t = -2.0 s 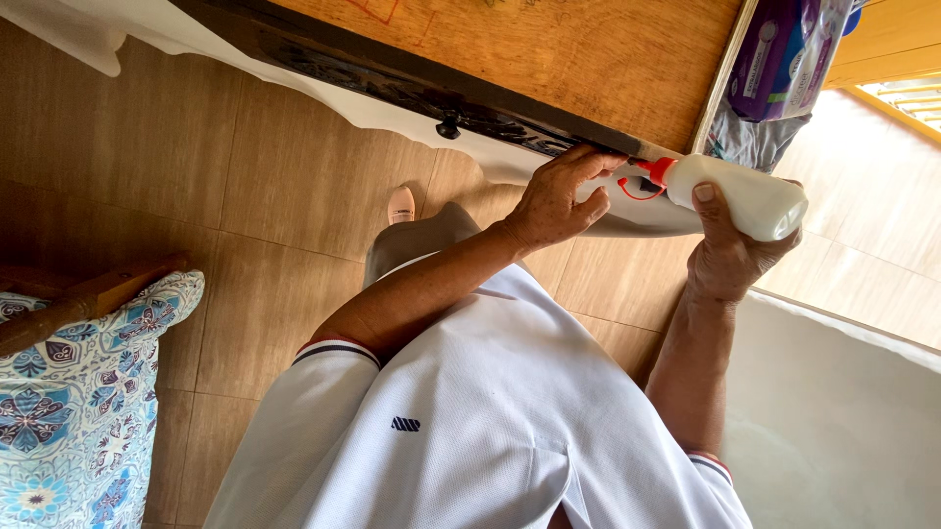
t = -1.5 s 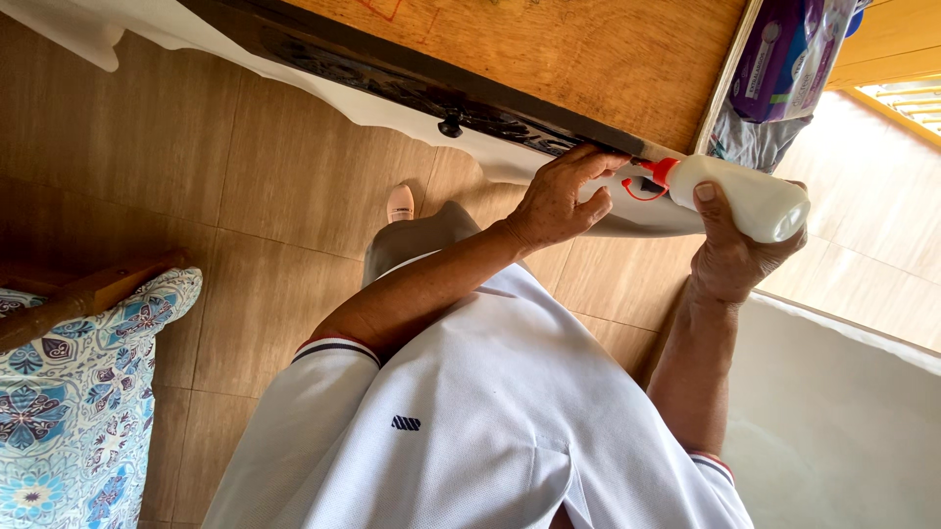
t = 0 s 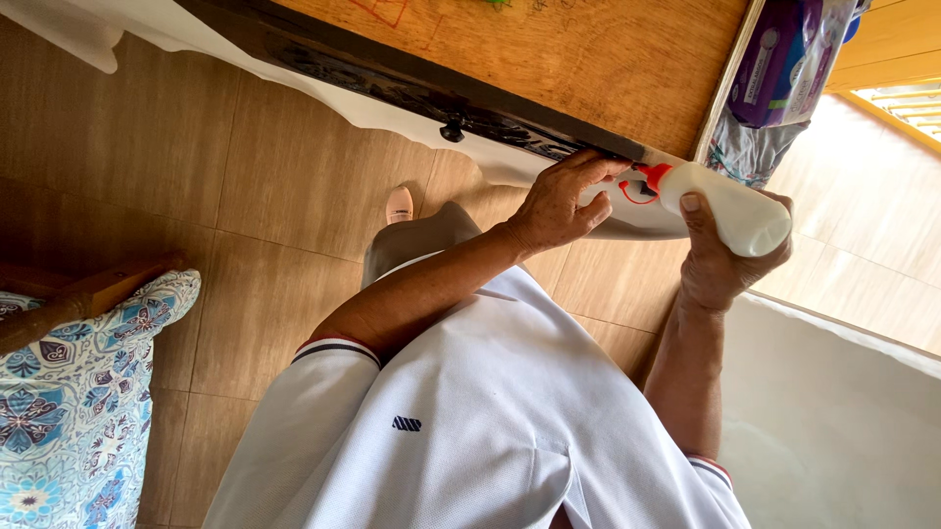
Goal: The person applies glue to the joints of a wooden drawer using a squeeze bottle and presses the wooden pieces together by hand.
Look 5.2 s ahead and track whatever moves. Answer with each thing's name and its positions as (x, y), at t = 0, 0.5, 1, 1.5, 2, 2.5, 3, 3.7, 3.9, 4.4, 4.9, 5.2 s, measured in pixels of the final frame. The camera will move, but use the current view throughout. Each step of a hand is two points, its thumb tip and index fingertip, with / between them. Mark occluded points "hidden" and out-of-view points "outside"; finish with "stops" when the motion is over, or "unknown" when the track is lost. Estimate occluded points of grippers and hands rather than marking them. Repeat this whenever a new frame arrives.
white glue squeeze bottle with red nozzle: (718, 206) (728, 207) (720, 206) (716, 204) (710, 211) (732, 203) (775, 218) (744, 198) (739, 199) (732, 202) (724, 219) (724, 218)
right hand: (691, 195)/(734, 198) (702, 194)/(745, 199) (693, 193)/(737, 197) (687, 189)/(732, 192) (684, 198)/(724, 201) (703, 188)/(757, 191) (825, 223)/(822, 186) (856, 277)/(775, 181) (847, 279)/(770, 180) (840, 278)/(763, 190) (815, 307)/(761, 212) (814, 306)/(757, 210)

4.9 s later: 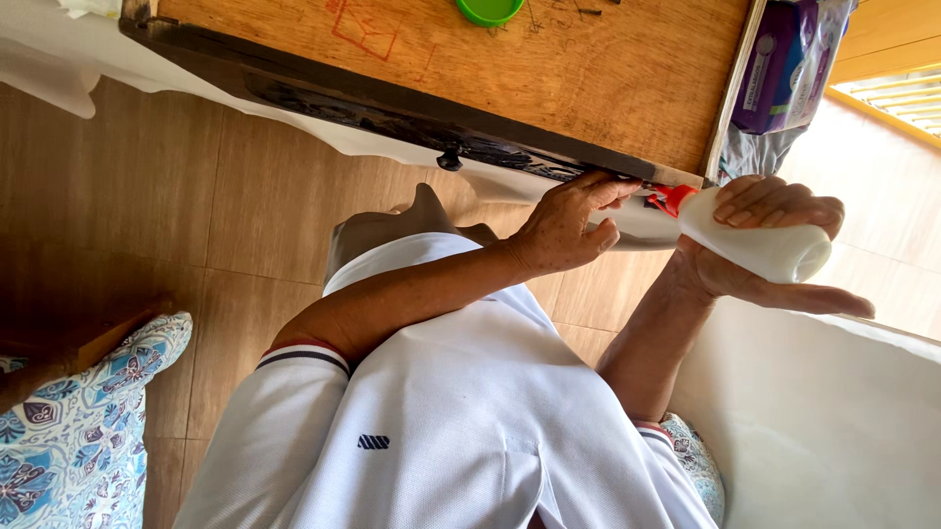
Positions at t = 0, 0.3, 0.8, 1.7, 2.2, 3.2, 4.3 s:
white glue squeeze bottle with red nozzle: (747, 234) (748, 232) (738, 225) (736, 220) (738, 223) (802, 248) (938, 217)
left hand: (608, 222)/(635, 181) (610, 224)/(638, 181) (610, 223)/(639, 183) (612, 225)/(638, 184) (603, 211)/(621, 182) (701, 210)/(711, 164) (893, 245)/(935, 175)
right hand: (858, 323)/(788, 225) (858, 323)/(784, 223) (854, 315)/(769, 214) (850, 300)/(763, 210) (864, 308)/(768, 213) outside/(845, 238) outside

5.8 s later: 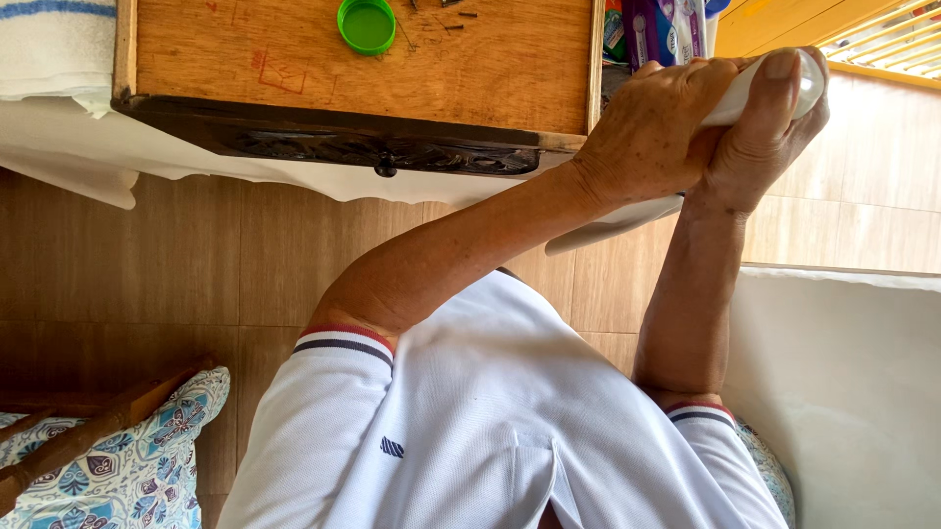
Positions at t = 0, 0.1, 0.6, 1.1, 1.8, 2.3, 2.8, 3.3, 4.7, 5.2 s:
white glue squeeze bottle with red nozzle: (750, 100) (754, 98) (759, 103) (691, 148) (619, 115) (617, 114) (616, 116) (615, 121) (538, 251) (502, 239)
left hand: (728, 129)/(746, 63) (734, 128)/(748, 62) (733, 137)/(746, 76) (711, 186)/(696, 145) (630, 102)/(622, 113) (629, 103)/(616, 114) (629, 106)/(617, 116) (633, 121)/(619, 113) (546, 290)/(524, 274) (514, 261)/(486, 258)
right hand: (789, 67)/(757, 69) (793, 69)/(761, 64) (794, 77)/(763, 75) (736, 233)/(743, 202) (666, 245)/(668, 224) (661, 244)/(663, 223) (662, 244)/(663, 225) (685, 246)/(689, 224) (563, 246)/(535, 240) (526, 236)/(498, 226)

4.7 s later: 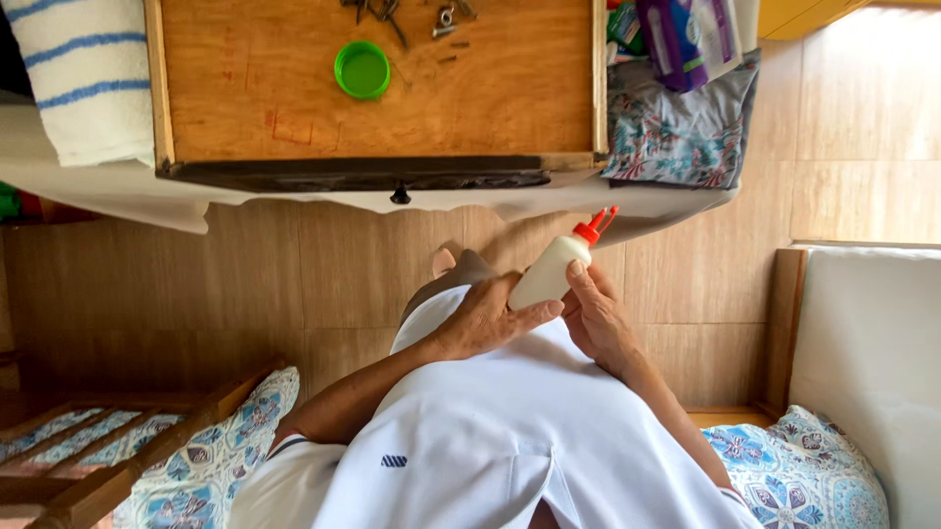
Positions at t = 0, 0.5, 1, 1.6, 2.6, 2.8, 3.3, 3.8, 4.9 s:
white glue squeeze bottle with red nozzle: (551, 272) (513, 262) (503, 244) (504, 236) (515, 252) (549, 261) (585, 284) (610, 273) (659, 253)
left hand: (556, 315)/(538, 296) (522, 288)/(499, 281) (511, 260)/(491, 263) (512, 249)/(491, 251) (515, 262)/(489, 266) (515, 241)/(516, 219) (542, 218)/(535, 179) (542, 216)/(536, 178) (548, 230)/(538, 176)
right hand: (579, 264)/(551, 258) (537, 257)/(511, 247) (526, 239)/(504, 229) (525, 233)/(504, 229) (540, 243)/(512, 238) (572, 249)/(552, 236) (596, 274)/(570, 263) (621, 262)/(594, 249) (656, 275)/(675, 234)

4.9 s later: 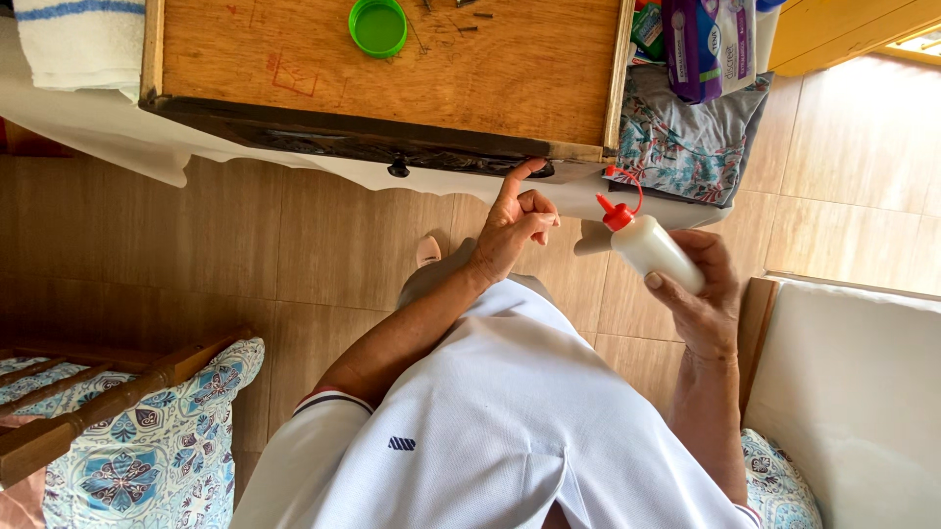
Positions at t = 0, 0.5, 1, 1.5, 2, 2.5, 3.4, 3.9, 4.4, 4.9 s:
white glue squeeze bottle with red nozzle: (654, 254) (683, 208) (651, 187) (632, 186) (639, 180) (619, 161) (586, 163) (602, 177) (581, 177) (586, 170)
left hand: (546, 218)/(543, 163) (545, 217)/(545, 165) (549, 221)/(548, 166) (551, 223)/(550, 165) (556, 223)/(554, 163) (555, 221)/(556, 157) (567, 199)/(561, 149) stops
right hand: (649, 276)/(672, 237) (660, 221)/(712, 196) (632, 193)/(678, 170) (617, 187)/(655, 169) (604, 190)/(658, 147) (593, 159)/(640, 125) (598, 192)/(586, 123) (614, 206)/(604, 133) (579, 201)/(577, 139) (573, 198)/(575, 136)

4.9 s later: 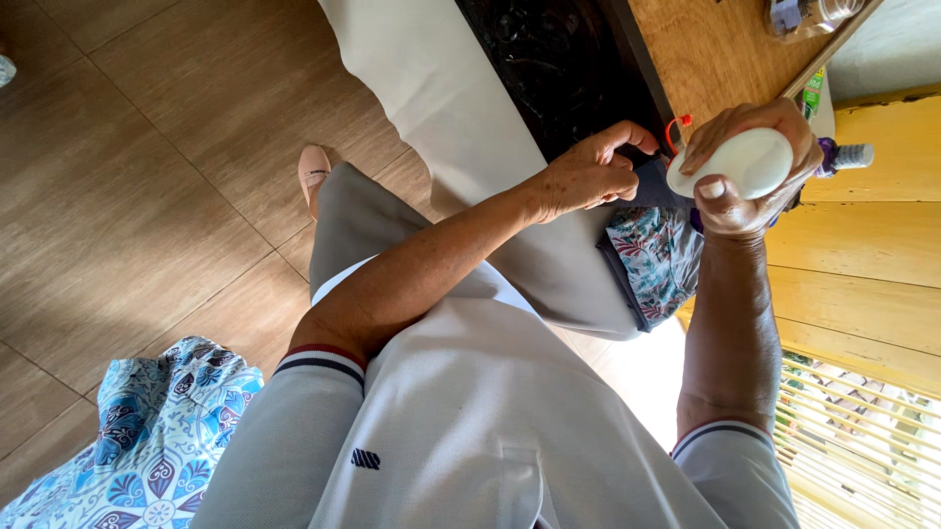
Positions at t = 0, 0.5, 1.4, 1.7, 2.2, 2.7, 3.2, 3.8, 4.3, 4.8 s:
white glue squeeze bottle with red nozzle: (728, 165) (728, 156) (736, 147) (745, 152) (755, 151) (753, 153) (748, 163) (763, 186) (758, 170) (751, 170)
right hand: (707, 175)/(732, 132) (728, 185)/(757, 126) (742, 167)/(754, 113) (759, 177)/(771, 117) (764, 178)/(773, 113) (769, 176)/(773, 120) (767, 186)/(772, 128) (786, 207)/(789, 148) (779, 189)/(791, 132) (762, 193)/(766, 132)

